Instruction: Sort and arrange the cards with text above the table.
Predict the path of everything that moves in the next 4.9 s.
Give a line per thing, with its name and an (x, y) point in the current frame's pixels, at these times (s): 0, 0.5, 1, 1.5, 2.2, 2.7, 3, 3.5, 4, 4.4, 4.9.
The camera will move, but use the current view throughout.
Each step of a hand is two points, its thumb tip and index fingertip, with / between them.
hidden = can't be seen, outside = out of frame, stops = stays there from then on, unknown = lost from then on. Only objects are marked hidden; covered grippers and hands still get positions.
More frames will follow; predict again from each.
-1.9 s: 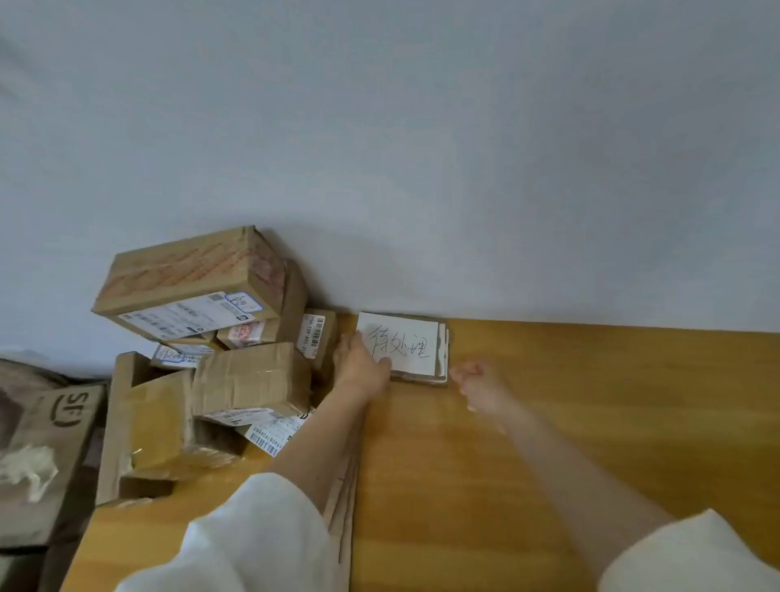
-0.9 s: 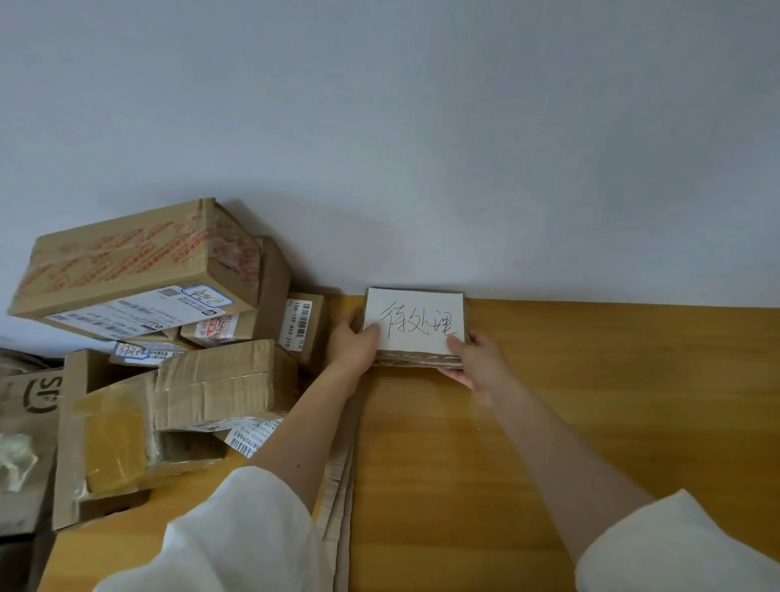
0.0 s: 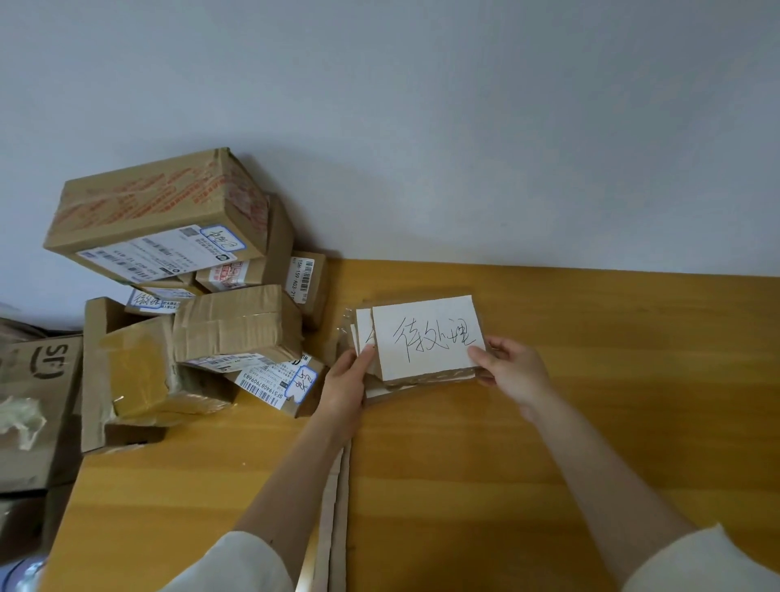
white card marked 待处理: (429, 337) (433, 294) (413, 295) (405, 288) stops
white card marked 处理中: hidden (414, 384) (413, 385) (416, 381) (445, 388) (505, 386) (532, 380) (561, 319) (535, 312) (530, 301) (528, 298)
left hand: (372, 349)/(378, 350) (371, 372)/(376, 374) (371, 373)/(377, 375) (376, 368)/(381, 370) (396, 377)/(399, 379) (447, 385)/(454, 383) (469, 386)/(467, 378) (445, 382)/(447, 378) (454, 376)/(452, 375) (455, 372)/(457, 371) (458, 368)/(459, 368)
right hand: (471, 350)/(474, 340) (468, 309)/(470, 312) (425, 315)/(426, 304) (399, 314)/(412, 301) (469, 343)/(492, 336) (539, 401)/(551, 382) (568, 390)/(578, 378) (601, 328)/(599, 318) (568, 319)/(568, 299) (528, 330)/(519, 320) (527, 324)/(519, 317)

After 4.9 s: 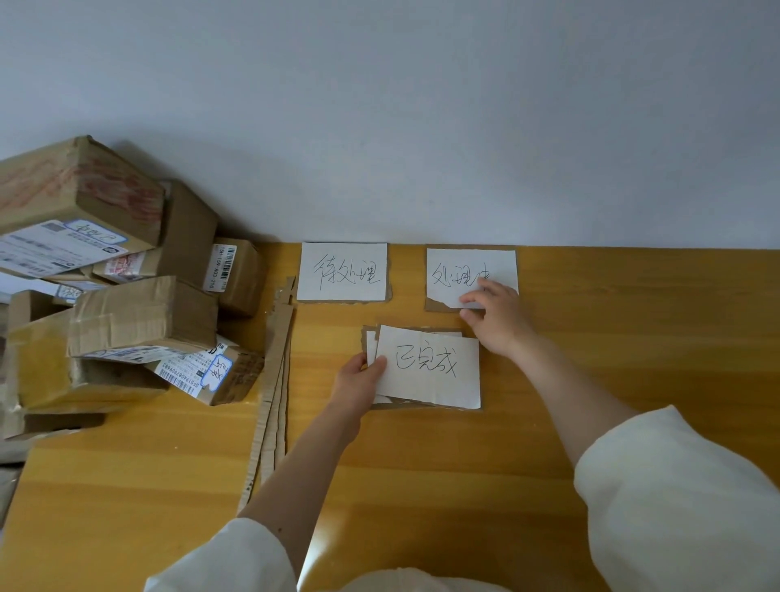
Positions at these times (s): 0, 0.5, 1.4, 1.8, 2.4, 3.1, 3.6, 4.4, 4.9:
white card marked 已完成: (428, 367) (445, 351) (536, 375) (588, 358) (615, 313) (603, 305) (606, 277) stops
white card marked 异常件: hidden hidden hidden (509, 374) (504, 363) (506, 352) (506, 342) (527, 335) (613, 331)
left hand: (381, 356)/(385, 355) (392, 354)/(397, 349) (476, 385)/(474, 371) (485, 374)/(492, 373) (473, 361)/(484, 364) (478, 349)/(485, 350) (475, 338)/(486, 340) (495, 337)/(503, 335) (586, 338)/(583, 333)
right hand: (463, 308)/(460, 300) (486, 342)/(496, 337) (579, 411)/(586, 401) (635, 394)/(638, 388) (656, 337)/(658, 338) (589, 332)/(583, 315) (589, 302)/(587, 284) (607, 315)/(613, 309) (656, 352)/(662, 345)

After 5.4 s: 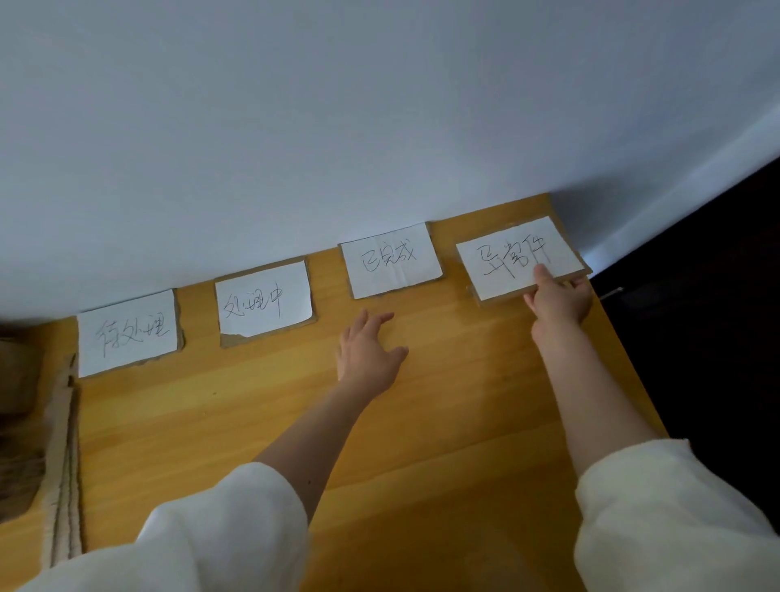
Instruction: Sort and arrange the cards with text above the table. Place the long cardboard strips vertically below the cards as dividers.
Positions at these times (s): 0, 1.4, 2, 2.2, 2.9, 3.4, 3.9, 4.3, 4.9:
white card marked 异常件: (520, 259) (512, 234) (510, 227) stops
narrow cardboard strip: hidden hidden hidden hidden (25, 567) (25, 567) (27, 576) (19, 582) (29, 582)
wide cardboard strip with a notched tip: hidden hidden hidden hidden (70, 557) (70, 557) (58, 566) (48, 575) (52, 580)
plain cardboard strip: hidden hidden hidden hidden (82, 557) (82, 557) (65, 568) (51, 578) (50, 587)
long cardboard strip with a taped tip: (73, 488) (73, 488) (73, 488) (73, 488) (73, 488) (73, 488) (74, 567) (62, 577) (60, 581)
left hand: (404, 344)/(390, 310) (399, 374)/(388, 308) (370, 390)/(364, 348) (333, 430)/(327, 400) outside outside/(24, 584) outside outside outside
right hand: (540, 269)/(560, 270) (493, 254)/(514, 241) (443, 273)/(456, 259) (374, 322)/(378, 316) (146, 551)/(144, 564) (60, 591)/(82, 567) outside/(68, 567) outside/(36, 585) (36, 582)/(44, 564)

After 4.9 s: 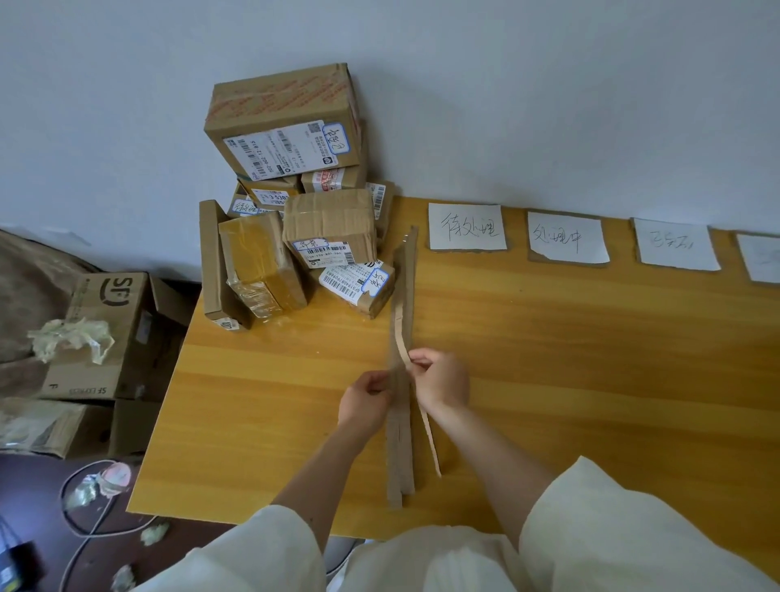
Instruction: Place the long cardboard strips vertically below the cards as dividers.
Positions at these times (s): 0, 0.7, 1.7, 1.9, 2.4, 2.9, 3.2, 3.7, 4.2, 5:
narrow cardboard strip: (406, 359) (517, 376) (524, 368) stops
wide cardboard strip with a notched tip: (401, 369) (405, 357) (405, 357) (405, 357) (405, 357) (401, 359) (400, 360) (400, 361) (422, 359) (558, 374)
plain cardboard strip: (401, 372) (405, 361) (405, 361) (405, 361) (405, 361) (400, 363) (399, 363) (401, 365) (422, 367) (424, 359)
left hand: (386, 391)/(387, 373) (450, 408)/(454, 363) (460, 426)/(465, 374) (459, 427)/(466, 375) (376, 400)/(373, 363) (390, 399)/(385, 364) (390, 400)/(384, 362) (391, 400)/(384, 364) (388, 394)/(375, 359) (471, 381)/(453, 341)
right hand: (413, 361)/(410, 353) (522, 376)/(520, 368) (521, 392)/(522, 358) (519, 392)/(522, 358) (436, 372)/(435, 361) (398, 372)/(413, 355) (397, 369)/(413, 357) (396, 370)/(403, 359) (423, 358)/(424, 356) (545, 354)/(539, 347)

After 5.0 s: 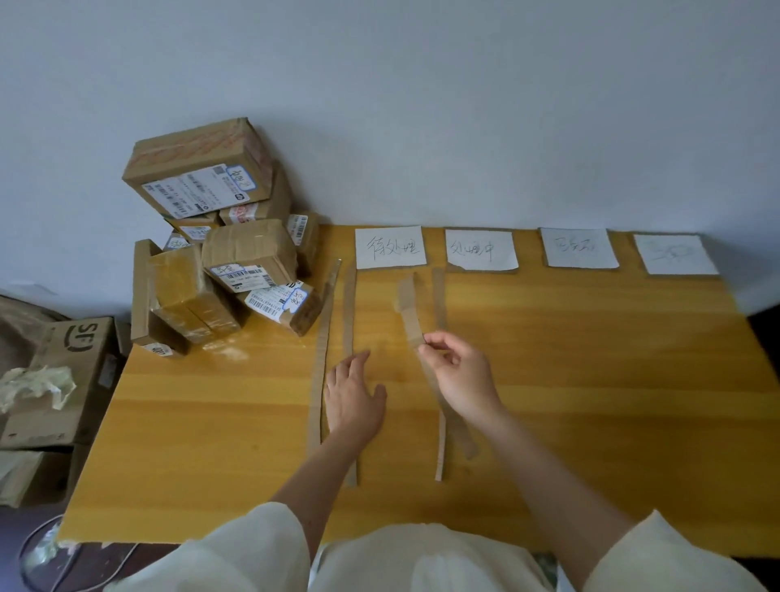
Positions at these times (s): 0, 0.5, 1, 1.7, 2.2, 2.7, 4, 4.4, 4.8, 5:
wide cardboard strip with a notched tip: (425, 360) (568, 382) (569, 402) (551, 392) (552, 386) stops
plain cardboard strip: (349, 370) (349, 370) (349, 370) (349, 370) (349, 370) (349, 370) (347, 378) (354, 381) (400, 370) (441, 370)
long cardboard strip with a taped tip: (318, 376) (318, 376) (318, 376) (318, 376) (318, 376) (318, 376) (323, 383) (329, 384) (334, 382) (333, 379)
left hand: (379, 382)/(364, 347) (476, 390)/(470, 353) (504, 431)/(507, 398) (506, 440)/(504, 407) (505, 442)/(505, 407) (433, 413)/(437, 390) (317, 425)/(319, 386) (321, 428)/(325, 386) (327, 427)/(329, 388) (340, 421)/(342, 381)
right hand: (422, 346)/(418, 340) (564, 355)/(559, 356) (577, 409)/(568, 407) (557, 418)/(554, 389) (555, 409)/(553, 383) (498, 376)/(498, 371) (347, 387)/(355, 380) (354, 385)/(360, 371) (398, 363)/(395, 373) (441, 363)/(431, 366)

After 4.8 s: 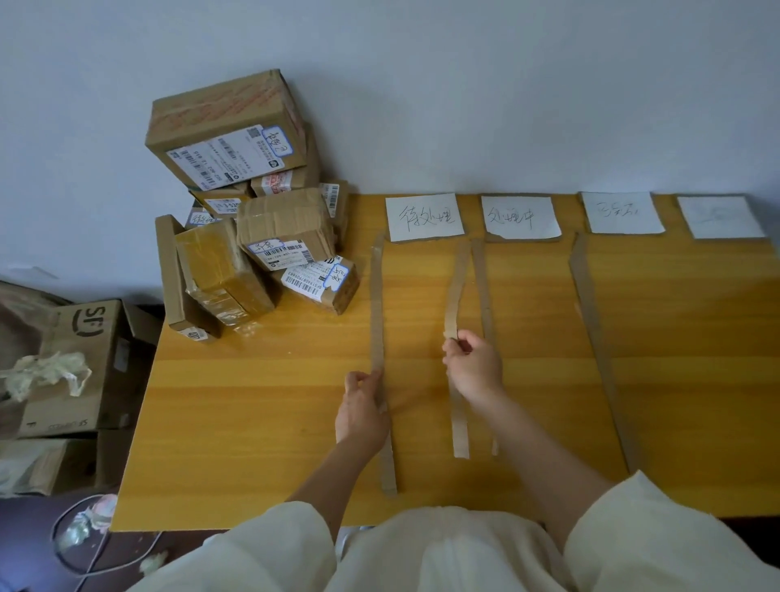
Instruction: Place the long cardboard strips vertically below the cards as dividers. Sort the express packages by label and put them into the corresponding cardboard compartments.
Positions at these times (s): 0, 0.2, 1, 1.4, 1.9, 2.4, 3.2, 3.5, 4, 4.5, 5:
plain cardboard strip: (452, 347) (497, 346) (729, 360) (725, 376) (712, 369) (710, 352) (707, 337) (707, 337) (707, 337) hidden hidden
left hand: (379, 408)/(376, 368) (394, 401)/(392, 361) (600, 402)/(595, 365) (631, 419)/(621, 377) (615, 418)/(597, 369) (616, 419)/(597, 374) (609, 412)/(588, 388) (565, 397)/(561, 386) (390, 363)/(384, 349) (252, 307)/(220, 273) (250, 300)/(227, 262)
right hand: (451, 340)/(447, 351) (499, 339)/(488, 342) (731, 362)/(716, 364) (737, 380)/(728, 372) (728, 386)/(724, 365) (728, 366)/(723, 346) (671, 359)/(664, 350) (607, 365)/(605, 371) (423, 333)/(426, 332) (301, 250)/(315, 190) (297, 253)/(309, 186)

